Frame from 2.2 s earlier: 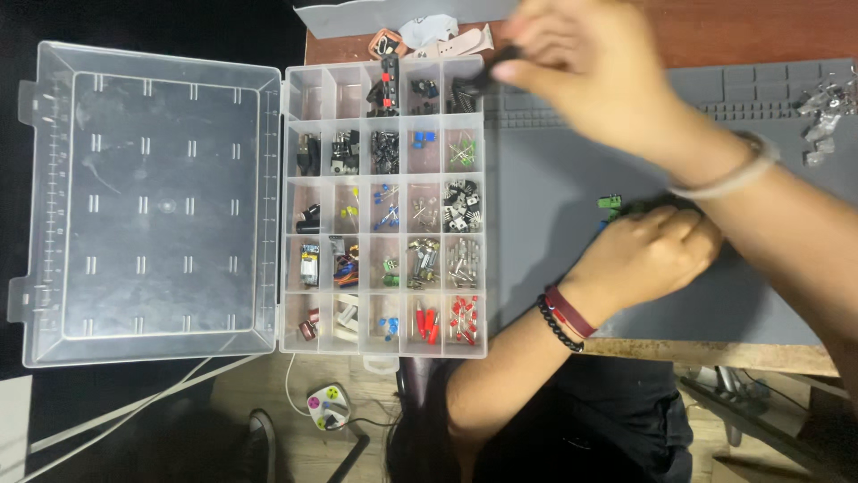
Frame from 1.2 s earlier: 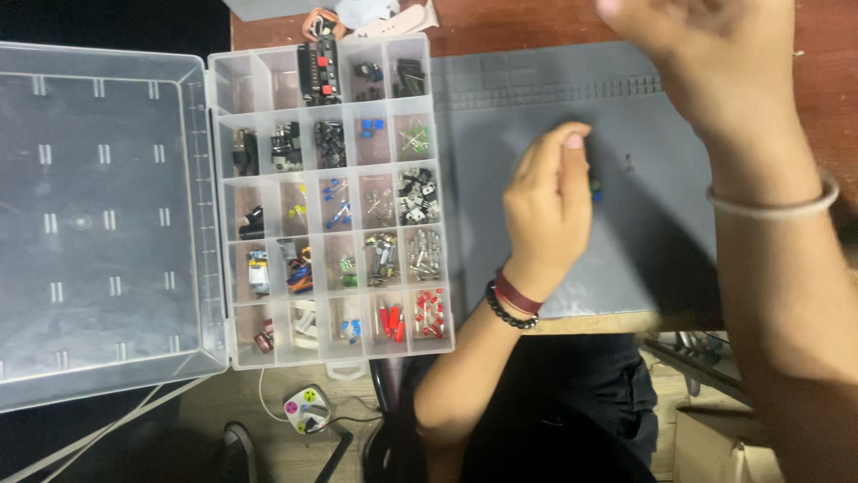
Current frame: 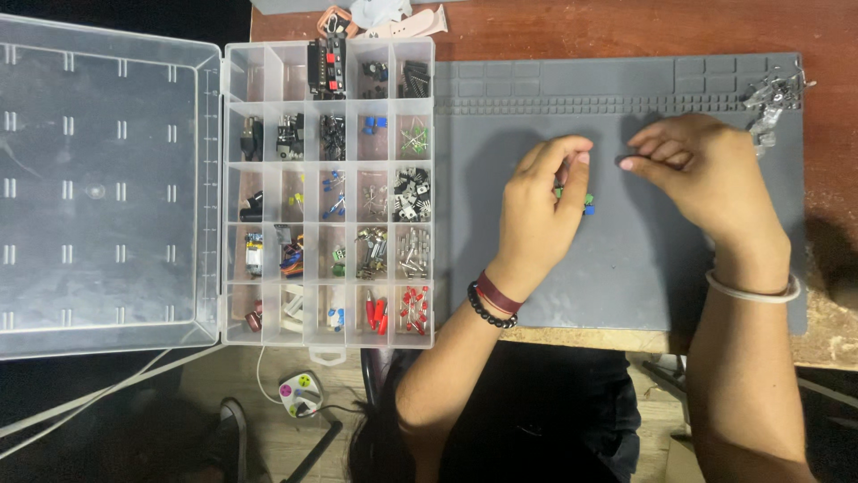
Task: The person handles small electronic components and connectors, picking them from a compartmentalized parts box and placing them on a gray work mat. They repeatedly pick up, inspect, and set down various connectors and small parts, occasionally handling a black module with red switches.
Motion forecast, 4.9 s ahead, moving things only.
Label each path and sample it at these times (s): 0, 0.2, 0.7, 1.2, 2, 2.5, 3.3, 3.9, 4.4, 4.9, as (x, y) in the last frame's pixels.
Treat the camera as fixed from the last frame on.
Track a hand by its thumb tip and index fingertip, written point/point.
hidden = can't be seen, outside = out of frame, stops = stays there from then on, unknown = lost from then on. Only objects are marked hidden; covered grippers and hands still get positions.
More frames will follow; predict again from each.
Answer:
small glass fuse: (627, 156) (640, 157) (608, 170) (583, 162) (573, 163) (420, 262) hidden hidden hidden hidden
clear plastic connector: (695, 145) (695, 145) (695, 145) (695, 145) (695, 145) (695, 145) (705, 150) (571, 142) (594, 143) (592, 142)
clear plastic connector: (707, 151) (707, 151) (707, 151) (707, 151) (707, 151) (707, 151) (723, 162) hidden hidden hidden
left hand: (581, 168)/(592, 159) (585, 170)/(593, 159) (608, 184)/(609, 171) (578, 167)/(582, 185) (570, 167)/(573, 196) (529, 174)/(558, 163) (557, 156)/(572, 195) (543, 154)/(552, 162) (589, 168)/(597, 140) (576, 163)/(591, 141)
right hand: (625, 174)/(633, 156) (631, 174)/(643, 164) (609, 159)/(624, 157) (593, 166)/(593, 163) (587, 165)/(586, 165) (440, 262)/(429, 264) (696, 172)/(722, 128) (577, 159)/(575, 152) (589, 163)/(598, 152) (583, 160)/(602, 152)

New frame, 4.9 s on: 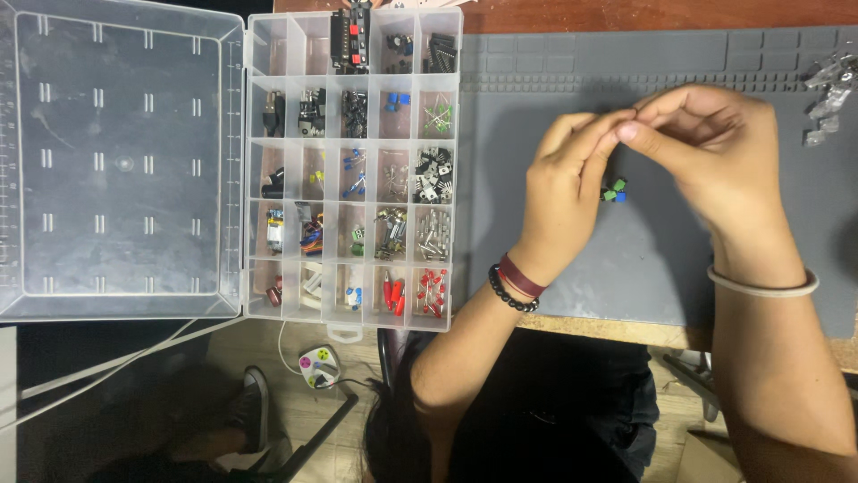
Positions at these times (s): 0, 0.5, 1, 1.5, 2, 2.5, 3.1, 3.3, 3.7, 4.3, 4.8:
clear plastic connector: (630, 121) (624, 123) (623, 117) (606, 122) (625, 108) (360, 22) hidden hidden hidden hidden hidden
clear plastic connector: hidden hidden hidden hidden (606, 118) (606, 118) (606, 118) (606, 118) (615, 116) (624, 117) (629, 124)
left hand: (611, 143)/(629, 119) (611, 143)/(620, 129) (617, 148)/(622, 113) (597, 136)/(608, 133) (613, 161)/(622, 161) (641, 211)/(626, 214) (633, 209)/(624, 208) (631, 174)/(626, 184) (610, 155)/(606, 163) (593, 162)/(621, 110) (631, 157)/(632, 124)
right hand: (619, 140)/(641, 132) (622, 138)/(625, 121) (624, 119)/(622, 140) (614, 133)/(614, 114) (645, 86)/(626, 125) (364, 39)/(397, 63) (357, 22)/(398, 49) outside/(532, 37) (621, 173)/(619, 140) (616, 134)/(636, 124) (634, 134)/(622, 145)

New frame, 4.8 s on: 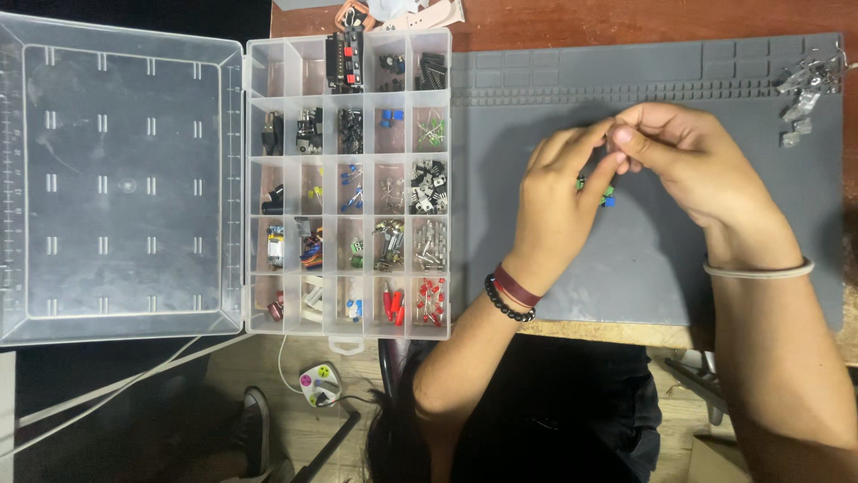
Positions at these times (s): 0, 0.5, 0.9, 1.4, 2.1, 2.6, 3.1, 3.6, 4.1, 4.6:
clear plastic connector: (613, 131) (612, 132) (605, 142) (604, 140) (607, 130) (621, 127) (610, 133) (622, 118) (455, 92) hidden
left hand: (616, 163)/(615, 131) (605, 158)/(614, 120) (609, 160)/(612, 134) (591, 152)/(606, 141) (604, 177)/(610, 134) (608, 166)/(624, 126) (607, 159)/(605, 142) (591, 151)/(597, 155) (614, 184)/(607, 192) (610, 194)/(599, 211)
right hand: (617, 141)/(607, 151) (611, 153)/(618, 148) (610, 157)/(608, 152) (603, 163)/(621, 146) (605, 145)/(608, 133) (622, 134)/(621, 147) (617, 132)/(622, 160) (625, 124)/(624, 123) (446, 114)/(453, 112) (297, 92)/(265, 74)

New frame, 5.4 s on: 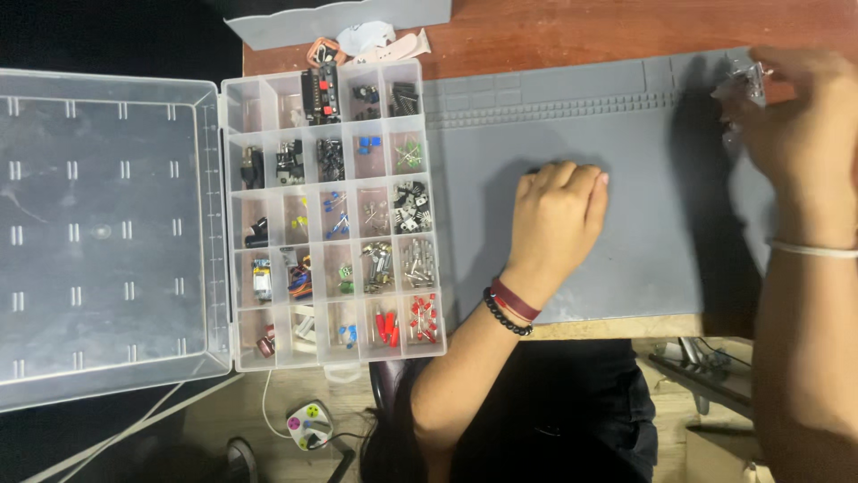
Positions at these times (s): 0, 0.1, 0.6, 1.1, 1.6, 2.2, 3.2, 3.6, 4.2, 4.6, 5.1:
clear plastic connector: (735, 91) (738, 103) (595, 94) (568, 144) (566, 142) (571, 131) (565, 136) (564, 144) (574, 139) (563, 143) (567, 150)
left hand: (600, 185)/(595, 198) (599, 186)/(595, 197) (584, 166)/(565, 126) (582, 164)/(571, 132) (558, 150)/(559, 138) (561, 158)/(548, 128) (557, 159)/(562, 149) (552, 155)/(564, 169) (566, 164)/(578, 131) (565, 162)/(572, 145) (553, 157)/(571, 174)
right hand: (728, 95)/(753, 68) (719, 110)/(722, 81) (597, 109)/(597, 96) (571, 147)/(572, 144) (562, 165)/(562, 142) (579, 135)/(578, 131) (569, 157)/(561, 138) (562, 164)/(558, 139) (572, 147)/(572, 167) (567, 150)/(574, 162) (572, 158)/(564, 150)

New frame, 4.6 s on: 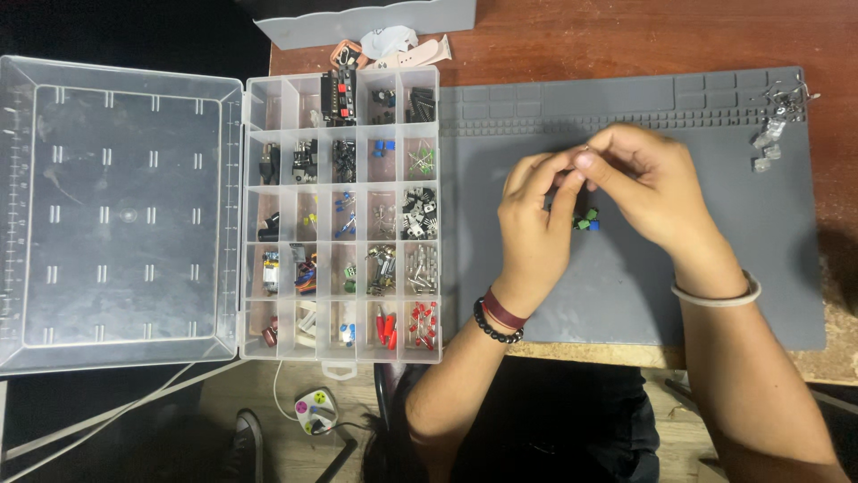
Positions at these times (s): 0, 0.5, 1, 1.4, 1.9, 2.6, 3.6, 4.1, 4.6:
clear plastic connector: (576, 158) (579, 166) (594, 148) (412, 128) (286, 113) hidden hidden hidden hidden
clear plastic connector: (761, 164) (761, 164) (761, 164) (761, 164) (761, 164) (762, 161) (657, 129) (591, 171) (578, 161)
clear plastic connector: (772, 152) (772, 152) (772, 152) (772, 152) (772, 152) (774, 148) (737, 168) (711, 182) (711, 182)
left hand: (576, 179)/(585, 161) (563, 173)/(582, 191) (570, 179)/(578, 210) (590, 215)/(583, 218) (597, 232)/(598, 241) (603, 203)/(587, 226) (598, 192)/(598, 156) (588, 184)/(586, 164) (567, 177)/(577, 164)
right hand: (580, 165)/(587, 178) (583, 175)/(576, 166) (598, 142)/(605, 168) (417, 137)/(415, 137) (297, 115)/(289, 103) (769, 161)/(785, 152) (650, 138)/(648, 147) (595, 170)/(597, 179) (583, 175)/(579, 155)

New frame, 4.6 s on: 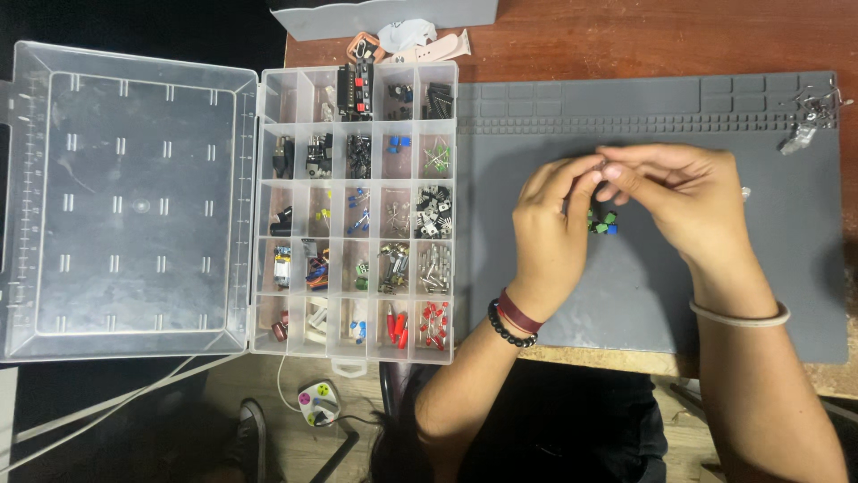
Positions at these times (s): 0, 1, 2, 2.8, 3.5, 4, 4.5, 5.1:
clear plastic connector: (602, 165) (621, 166) (624, 172) (629, 187) (629, 185) (621, 166) stops
left hand: (592, 182)/(602, 168) (609, 183)/(615, 162) (621, 191)/(622, 174) (623, 195)/(635, 173) (628, 197)/(638, 177) (611, 188)/(623, 161) (603, 180)/(612, 183) (606, 188)/(618, 172)
right hand: (608, 180)/(604, 159) (628, 170)/(610, 188) (627, 178)/(636, 192) (631, 193)/(621, 195) (637, 189)/(621, 197) (618, 191)/(618, 171) (616, 181)/(615, 165) (619, 168)/(623, 180)

